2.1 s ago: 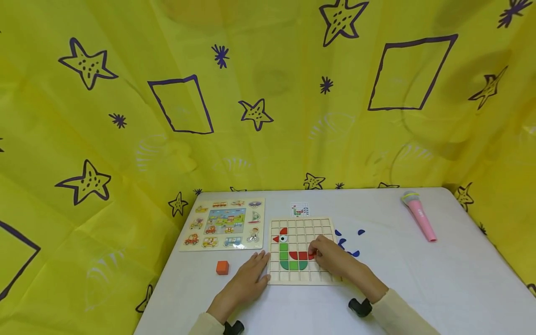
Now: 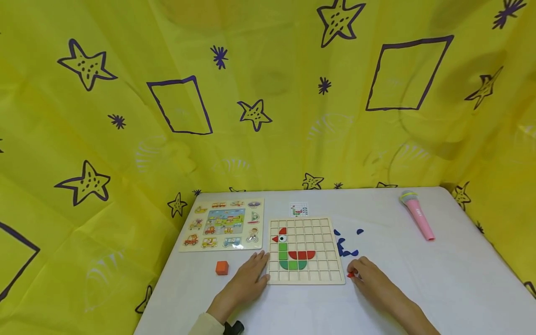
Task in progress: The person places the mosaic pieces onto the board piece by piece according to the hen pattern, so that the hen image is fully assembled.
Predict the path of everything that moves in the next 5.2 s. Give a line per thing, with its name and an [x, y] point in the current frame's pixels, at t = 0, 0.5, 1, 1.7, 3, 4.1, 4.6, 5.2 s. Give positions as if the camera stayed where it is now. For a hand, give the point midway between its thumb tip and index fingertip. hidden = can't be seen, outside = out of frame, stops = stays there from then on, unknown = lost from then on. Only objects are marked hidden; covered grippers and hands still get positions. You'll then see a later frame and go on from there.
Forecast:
red triangle mosaic piece: [351, 274] [350, 275] [327, 268] [292, 276] stops
right hand: [355, 279] [354, 278] [330, 273] [296, 279] [295, 281] [357, 233] [363, 236] [368, 238]

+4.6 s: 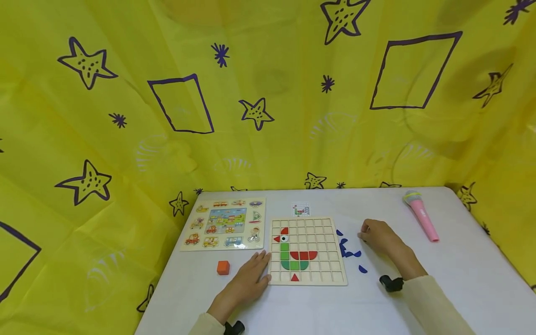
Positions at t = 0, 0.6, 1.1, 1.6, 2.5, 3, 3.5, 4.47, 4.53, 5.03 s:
blue semicircle mosaic piece: [366, 229] [367, 237] [360, 237] [327, 239] [312, 246] stops
right hand: [366, 237] [371, 239] [363, 240] [329, 243] [315, 250] [316, 248] [314, 248] [321, 240] [319, 243] [314, 248]

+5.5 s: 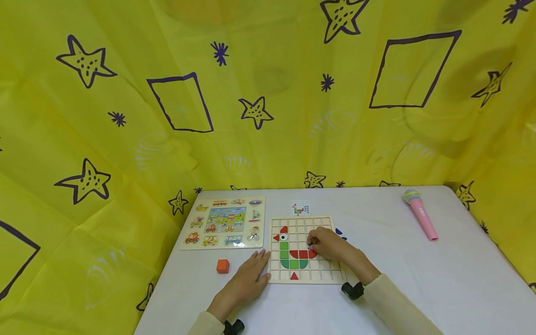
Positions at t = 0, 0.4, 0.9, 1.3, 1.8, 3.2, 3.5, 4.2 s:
blue semicircle mosaic piece: [338, 231] [338, 231] [338, 231] [338, 231] [343, 228] [348, 228] [333, 228] [319, 235]
right hand: [313, 248] [324, 235] [341, 228] [342, 230] [347, 230] [351, 232] [337, 233] [323, 239]

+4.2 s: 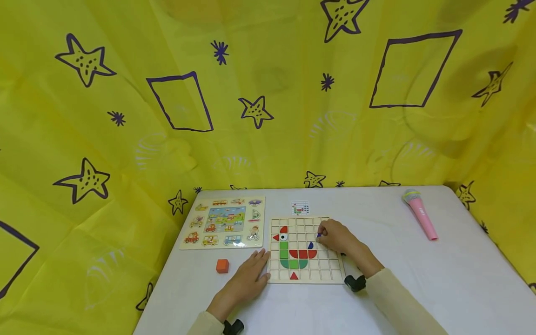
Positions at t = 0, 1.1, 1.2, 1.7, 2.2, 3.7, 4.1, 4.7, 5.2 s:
blue semicircle mosaic piece: [343, 239] [343, 239] [343, 239] [343, 239] [345, 236] [350, 232] [344, 231] [323, 242] [319, 244]
right hand: [323, 239] [341, 228] [344, 229] [348, 240] [353, 238] [353, 236] [348, 236] [326, 247] [323, 247]

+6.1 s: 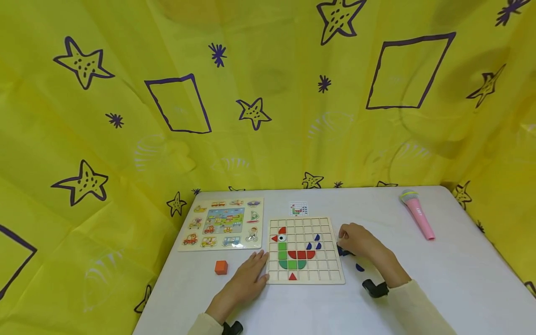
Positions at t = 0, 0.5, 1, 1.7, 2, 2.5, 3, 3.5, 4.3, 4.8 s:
blue semicircle mosaic piece: hidden hidden [358, 247] [368, 241] [371, 251] [372, 250] [361, 247] [330, 250] [321, 254] [320, 255]
right hand: [344, 243] [352, 252] [362, 248] [369, 247] [378, 249] [376, 253] [364, 252] [333, 255] [324, 258] [326, 255]

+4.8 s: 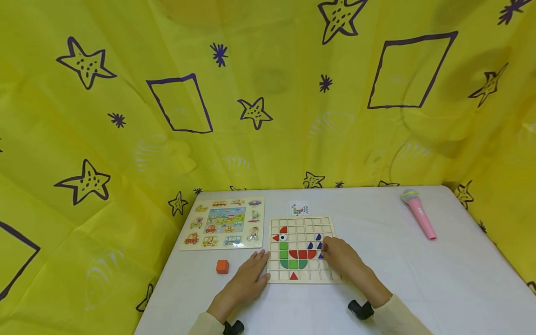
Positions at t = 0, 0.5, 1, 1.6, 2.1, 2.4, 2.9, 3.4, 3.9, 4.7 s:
blue semicircle mosaic piece: [348, 251] [348, 251] [347, 251] [356, 244] [354, 241] [344, 236] [328, 235] stops
right hand: [327, 255] [347, 239] [353, 254] [363, 247] [360, 246] [350, 241] [333, 240] [335, 240] [347, 239] [349, 242]

